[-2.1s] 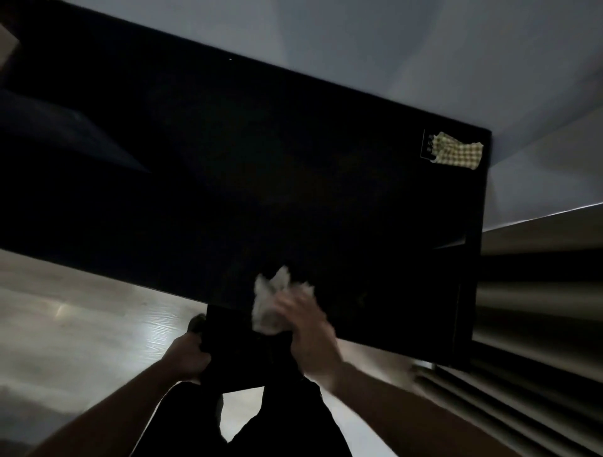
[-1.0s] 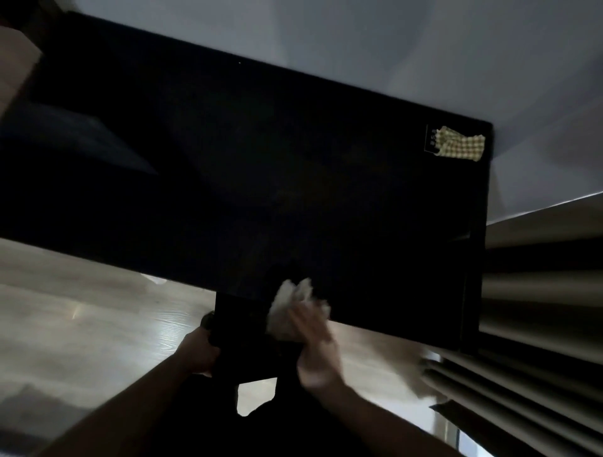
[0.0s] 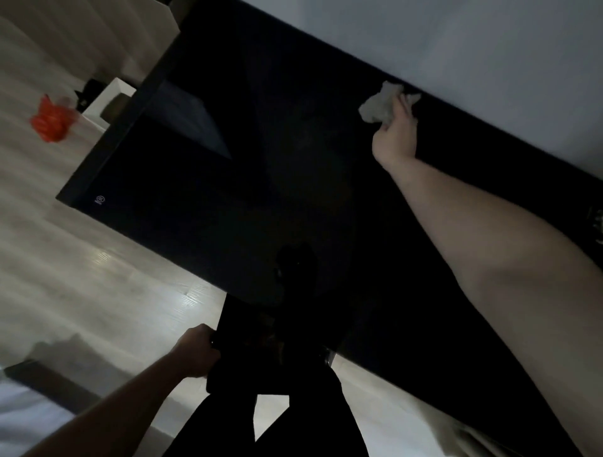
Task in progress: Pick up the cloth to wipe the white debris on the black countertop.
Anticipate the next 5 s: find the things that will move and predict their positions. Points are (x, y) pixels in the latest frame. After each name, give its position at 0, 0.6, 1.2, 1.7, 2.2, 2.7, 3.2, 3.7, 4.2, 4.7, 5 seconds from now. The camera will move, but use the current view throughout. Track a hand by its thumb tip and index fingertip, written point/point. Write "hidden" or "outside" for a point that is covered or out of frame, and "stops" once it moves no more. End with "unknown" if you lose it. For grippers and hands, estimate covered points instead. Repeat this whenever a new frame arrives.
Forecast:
gray cloth: (386, 105) (363, 122) (283, 366) (387, 277) (442, 378) (589, 340) (409, 251) (408, 392) (598, 349) (368, 424) (505, 387)
black square tray: (269, 347) (269, 340) (296, 361) (315, 374) (333, 383) (345, 396) (338, 390) (344, 401) (354, 406) (354, 401) (360, 410)
left hand: (215, 353)/(211, 358) (214, 343)/(211, 349) (242, 374)/(237, 379) (269, 385)/(266, 390) (287, 396)/(282, 400) (301, 401)/(295, 404) (293, 399)/(288, 401) (301, 406)/(299, 412) (308, 412)/(304, 413) (311, 415)/(304, 410) (314, 422)/(310, 425)
right hand: (392, 131)/(399, 95) (373, 147)/(367, 118) (308, 383)/(279, 357) (393, 312)/(383, 284) (458, 421)/(447, 375) (570, 366)/(570, 345) (411, 279)/(403, 247) (432, 428)/(411, 383) (579, 375)/(580, 348) (391, 450)/(366, 407) (513, 423)/(512, 382)

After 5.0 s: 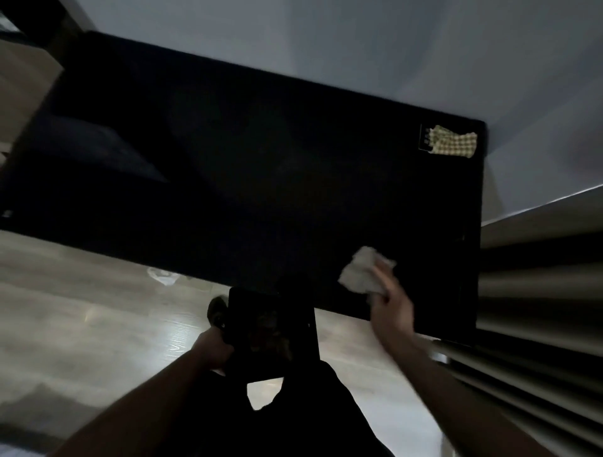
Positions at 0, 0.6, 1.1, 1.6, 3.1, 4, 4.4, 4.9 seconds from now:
gray cloth: (366, 271) (248, 300) (179, 346) (99, 330) outside (69, 108) (63, 105) (64, 106)
black square tray: (271, 334) (235, 351) (147, 373) (19, 379) outside (73, 186) (87, 187) (101, 188)
left hand: (230, 352)/(226, 354) (192, 377)/(191, 384) (89, 410)/(91, 419) outside outside (35, 186)/(35, 192) unknown
right hand: (378, 297)/(369, 265) (260, 319)/(245, 307) (200, 344)/(184, 327) (116, 331)/(105, 320) outside (52, 119)/(70, 103) stops

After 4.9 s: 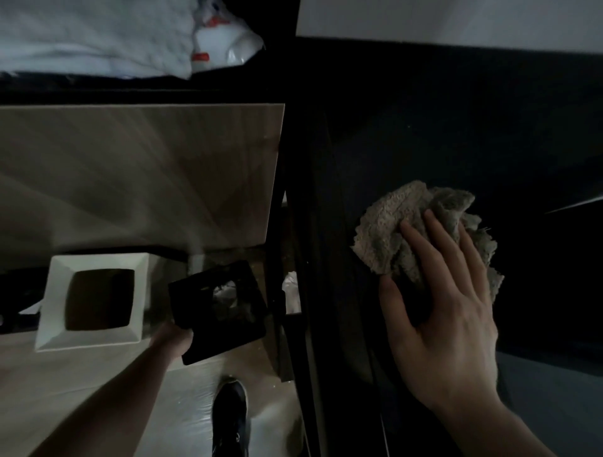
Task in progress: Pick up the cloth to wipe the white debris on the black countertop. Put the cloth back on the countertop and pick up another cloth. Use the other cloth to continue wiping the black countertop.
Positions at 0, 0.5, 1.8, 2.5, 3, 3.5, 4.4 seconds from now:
gray cloth: (424, 236) (417, 252) hidden outside outside outside outside
black square tray: (218, 310) (217, 340) stops
left hand: (190, 328)/(182, 326) (201, 340)/(216, 329) unknown
right hand: (386, 280)/(405, 221) (395, 296)/(419, 237) unknown

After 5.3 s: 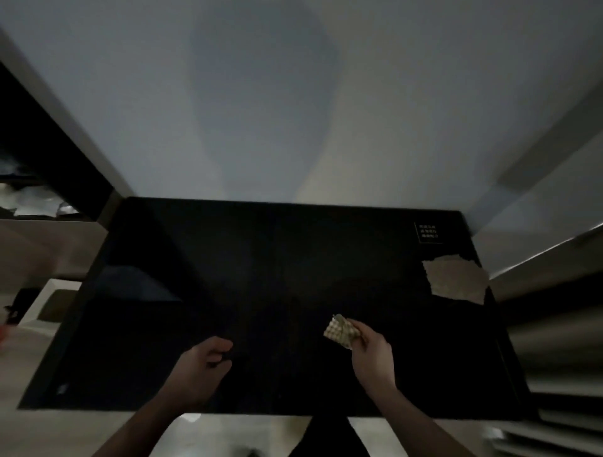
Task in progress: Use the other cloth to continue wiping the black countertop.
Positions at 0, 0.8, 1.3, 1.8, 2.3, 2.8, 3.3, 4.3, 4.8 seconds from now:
yellow checkered cloth: (342, 332) (251, 277) (247, 295) (184, 351) (174, 343) (148, 338) (126, 338) (178, 345) (183, 333)
left hand: (229, 367)/(232, 350) (144, 327)/(147, 312) (96, 325)/(106, 312) (162, 344)/(170, 335) (178, 329)/(177, 331) (132, 316)/(130, 319) (101, 326)/(103, 323) (160, 375)/(164, 373) (112, 308)/(113, 294)
right hand: (357, 339)/(348, 322) (240, 292)/(237, 275) (234, 305)/(251, 286) (183, 351)/(203, 325) (182, 339)/(202, 323) (178, 310)/(199, 308) (147, 313)/(152, 314) (191, 378)/(177, 379) (169, 349)/(185, 311)

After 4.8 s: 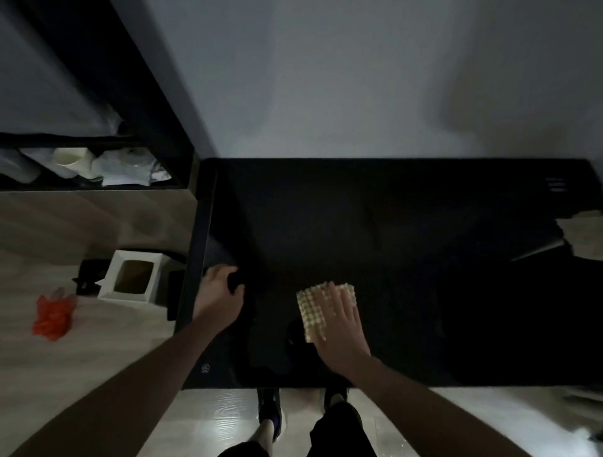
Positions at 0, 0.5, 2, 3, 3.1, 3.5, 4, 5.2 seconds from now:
yellow checkered cloth: (324, 309) (268, 292) (221, 331) (274, 184) (265, 201) (262, 330) (310, 174) (287, 175)
left hand: (241, 285)/(235, 270) (198, 269)/(186, 259) (190, 258)/(184, 246) (191, 258)/(189, 247) (191, 258)/(188, 247) (191, 257)/(183, 247) (192, 257)/(187, 246) (193, 259)/(189, 255)
right hand: (313, 326)/(322, 286) (260, 313)/(257, 286) (228, 356)/(209, 335) (265, 195)/(269, 179) (263, 218)/(257, 200) (266, 347)/(248, 328) (321, 182)/(316, 167) (296, 179)/(292, 170)

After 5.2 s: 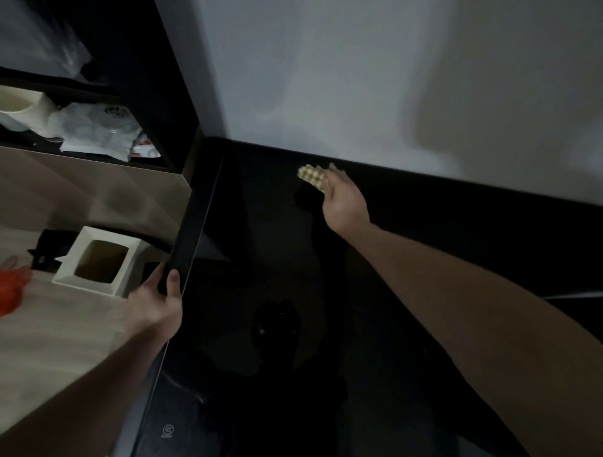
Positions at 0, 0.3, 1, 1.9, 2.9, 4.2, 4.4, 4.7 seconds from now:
yellow checkered cloth: (316, 177) (297, 209) (416, 400) (429, 329) (452, 314) (521, 411) outside outside
left hand: (174, 271)/(170, 263) (173, 271)/(172, 264) (257, 304)/(234, 271) (380, 335)/(300, 281) (384, 336)/(302, 284) (373, 336)/(299, 284) (399, 350)/(370, 290) (492, 397)/(461, 324)
right hand: (327, 185)/(322, 171) (300, 233)/(283, 214) (439, 404)/(419, 380) (436, 356)/(413, 325) (463, 340)/(437, 314) (532, 449)/(505, 402) outside outside

